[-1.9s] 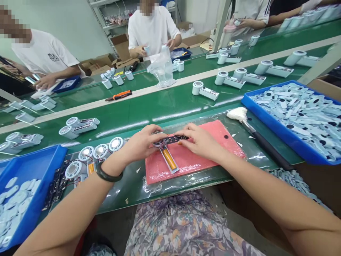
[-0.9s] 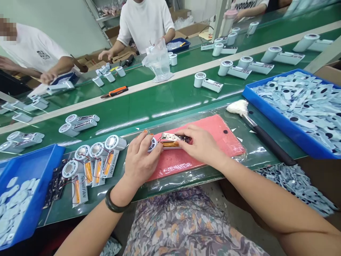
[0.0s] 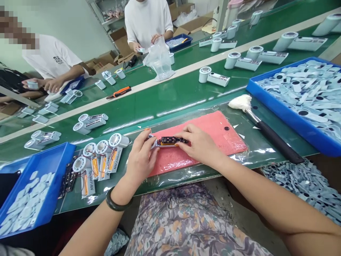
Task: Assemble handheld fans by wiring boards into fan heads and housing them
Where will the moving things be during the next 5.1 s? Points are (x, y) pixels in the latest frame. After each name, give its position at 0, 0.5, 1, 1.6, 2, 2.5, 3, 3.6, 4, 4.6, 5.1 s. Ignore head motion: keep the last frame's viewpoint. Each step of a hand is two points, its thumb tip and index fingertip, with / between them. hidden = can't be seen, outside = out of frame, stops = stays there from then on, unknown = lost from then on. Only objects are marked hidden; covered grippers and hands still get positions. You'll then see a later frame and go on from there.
light blue handheld fan body: (164, 144) (163, 145) (163, 144) (161, 143) (162, 143) (163, 145) (166, 143) (162, 142) (160, 130) (157, 133) (161, 137)
black circuit board strip: (173, 141) (171, 144) (171, 141) (172, 141) (169, 141) (169, 143) (170, 142) (169, 141) (167, 129) (165, 137) (167, 140)
left hand: (155, 148)/(158, 140) (155, 148)/(161, 147) (152, 152)/(161, 146) (148, 151)/(153, 148) (152, 149)/(154, 140) (159, 143)/(161, 141) (161, 143)/(161, 142) (151, 149)/(153, 137) (135, 175)/(140, 167) (147, 167)/(153, 159) (153, 141)/(156, 127)
right hand: (178, 143)/(173, 137) (178, 146)/(172, 141) (178, 143)/(173, 139) (176, 143)/(172, 139) (173, 144)/(169, 140) (172, 147)/(168, 140) (179, 145)/(173, 141) (180, 148)/(176, 141) (177, 134)/(174, 132) (170, 144)/(166, 137) (174, 148)/(171, 138)

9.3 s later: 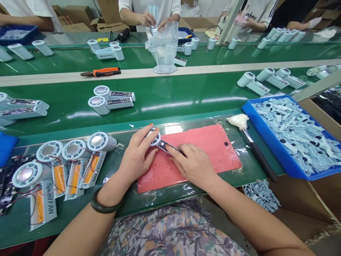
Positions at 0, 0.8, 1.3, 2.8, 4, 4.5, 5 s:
light blue handheld fan body: (163, 144) (163, 144) (162, 146) (123, 52) (97, 53) stops
black circuit board strip: (167, 146) (167, 146) (166, 149) (129, 54) (128, 51) stops
light blue fan with circuit board: (110, 105) (110, 105) (110, 105) (110, 105) (110, 105) (161, 133) (192, 151)
right hand: (173, 155)/(167, 147) (173, 154)/(167, 147) (173, 154)/(166, 147) (133, 64)/(138, 64) (226, 116)/(217, 112) (285, 127)/(282, 127) unknown

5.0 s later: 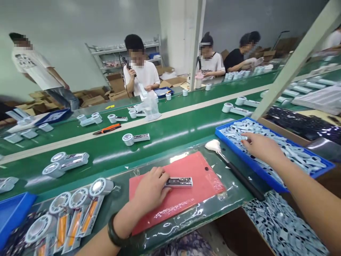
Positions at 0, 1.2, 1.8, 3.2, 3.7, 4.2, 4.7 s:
light blue fan with circuit board: (172, 183) (171, 184) (176, 197) (175, 126) stops
light blue fan with circuit board: (135, 139) (135, 139) (135, 139) (147, 137) (160, 168) (167, 183) (167, 180)
small light blue plastic cover: hidden (176, 181) (180, 193) (176, 127) stops
left hand: (167, 187)/(169, 182) (171, 184)/(174, 187) (171, 197)/(175, 192) (147, 141)/(146, 138) (160, 172)/(158, 166) (167, 187)/(165, 181) unknown

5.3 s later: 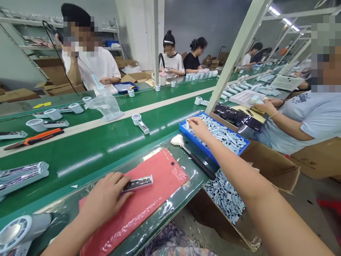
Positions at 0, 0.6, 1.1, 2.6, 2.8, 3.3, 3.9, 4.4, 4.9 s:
small light blue plastic cover: (188, 122) (147, 166) (147, 171) hidden hidden hidden (116, 230) (128, 232) (125, 249)
left hand: (129, 188)/(132, 183) (148, 171)/(148, 163) (149, 170)/(148, 167) unknown
right hand: (187, 122)/(185, 123) (147, 167)/(148, 164) (154, 165)/(151, 167) (173, 237)/(168, 237) (176, 237)/(171, 238) (210, 225)/(206, 228) (193, 162)/(189, 162) (143, 213)/(135, 217) (143, 229)/(136, 238)

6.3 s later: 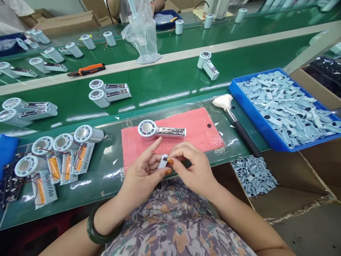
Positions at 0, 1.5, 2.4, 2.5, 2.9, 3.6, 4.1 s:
light blue fan with circuit board: (161, 131) (161, 131) (158, 131) (159, 136) (160, 141) (166, 107) (176, 66)
small light blue plastic cover: (163, 162) (166, 153) (164, 130) (165, 135) (165, 140) (167, 109) (179, 69)
left hand: (172, 169)/(162, 138) (174, 151)/(167, 146) (158, 130)/(162, 130) (159, 135)/(162, 136) (161, 145)/(165, 141) (162, 107)/(166, 108) (157, 70)/(158, 66)
right hand: (172, 159)/(170, 163) (167, 162)/(168, 154) (170, 129)/(167, 131) (169, 135)/(165, 131) (169, 145)/(162, 136) (208, 115)/(206, 106) (251, 84)/(245, 88)

